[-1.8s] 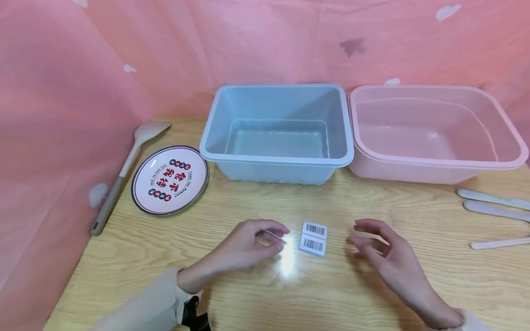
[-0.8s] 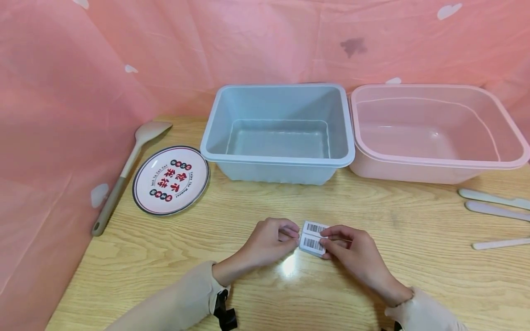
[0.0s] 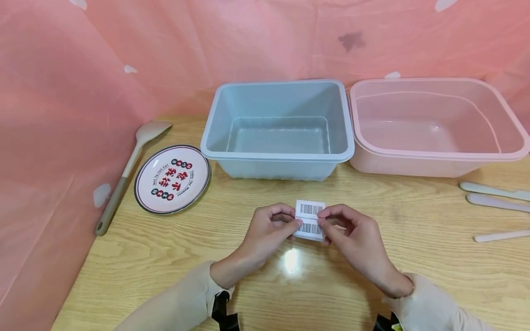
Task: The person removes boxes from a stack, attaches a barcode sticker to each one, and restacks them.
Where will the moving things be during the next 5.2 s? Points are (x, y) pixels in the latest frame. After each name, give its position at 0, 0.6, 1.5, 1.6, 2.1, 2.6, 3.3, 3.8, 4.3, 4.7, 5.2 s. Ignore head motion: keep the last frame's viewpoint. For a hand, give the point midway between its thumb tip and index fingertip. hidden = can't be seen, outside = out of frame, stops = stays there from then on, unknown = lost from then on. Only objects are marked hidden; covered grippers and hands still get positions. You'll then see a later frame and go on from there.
white barcode sticker: (311, 209) (303, 203) (301, 215) (300, 215) (307, 211) (315, 210) (319, 204) (318, 206) (316, 209) (310, 209) (302, 207)
white barcode sticker: (310, 228) (303, 223) (306, 231) (305, 230) (306, 232) (308, 232) (302, 238) stops
pale blue sticker backing sheet: (310, 219) (302, 214) (305, 225) (304, 225) (304, 222) (307, 222) (301, 229) (296, 232) stops
left hand: (310, 221) (308, 218) (311, 221) (311, 222) (309, 223) (309, 226) (302, 234) (297, 238) (311, 227) (319, 211) (312, 205)
right hand: (328, 220) (312, 214) (311, 217) (312, 217) (317, 211) (326, 207) (338, 197) (336, 199) (333, 202) (326, 204) (315, 208)

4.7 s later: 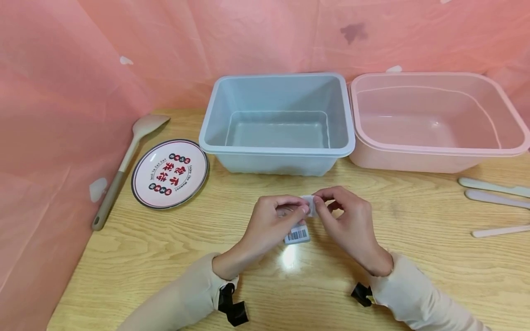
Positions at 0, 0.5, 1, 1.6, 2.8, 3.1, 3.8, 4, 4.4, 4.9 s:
white barcode sticker: (309, 205) (300, 203) (296, 200) (301, 197) (273, 172) (272, 166) stops
left hand: (318, 207) (311, 201) (302, 204) (298, 203) (273, 172) (273, 168) (272, 164) (272, 163) (271, 163) (278, 173)
right hand: (325, 200) (314, 204) (311, 203) (321, 197) (294, 175) (291, 170) (291, 165) (291, 164) (291, 165) (286, 177)

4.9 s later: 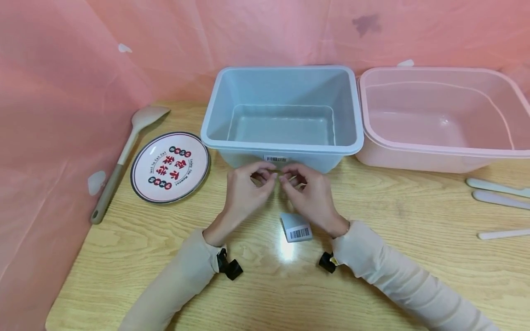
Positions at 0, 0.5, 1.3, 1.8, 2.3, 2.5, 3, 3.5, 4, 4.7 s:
white barcode sticker: (299, 233) (299, 233) (299, 233) (299, 233) (296, 235) (295, 238) (298, 221) (309, 218) (310, 216) (304, 223)
pale blue sticker backing sheet: (296, 225) (296, 225) (296, 225) (296, 225) (294, 227) (294, 230) (298, 216) (304, 216) stops
left hand: (282, 170) (279, 170) (284, 184) (284, 213) (296, 232) (296, 233) (298, 218) (310, 213) stops
right hand: (290, 174) (289, 171) (301, 177) (324, 211) (315, 230) (313, 233) (321, 218) (309, 215) (314, 217) (313, 221)

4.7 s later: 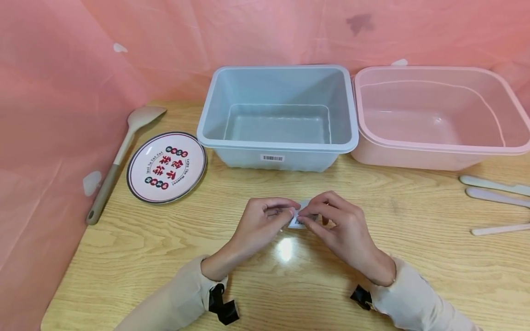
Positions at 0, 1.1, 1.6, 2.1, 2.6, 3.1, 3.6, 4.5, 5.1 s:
white barcode sticker: (300, 221) (299, 226) (301, 228) (305, 234) (315, 222) (317, 225) (323, 205) (375, 191) (415, 171)
pale blue sticker backing sheet: (299, 214) (296, 213) (291, 214) (287, 215) (286, 217) (293, 219) stops
left hand: (307, 210) (299, 208) (292, 206) (287, 205) (287, 210) (322, 226) (320, 209) (370, 189) (409, 173)
right hand: (309, 219) (314, 237) (317, 242) (319, 242) (329, 229) (331, 229) (355, 207) (398, 197) (435, 179)

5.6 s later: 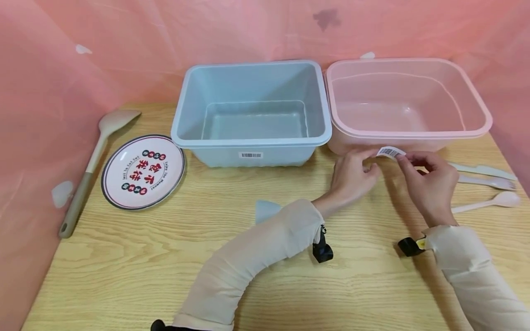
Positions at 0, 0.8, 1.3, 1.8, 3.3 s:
right hand: (411, 157) (408, 149) (406, 149) (400, 154) (392, 158)

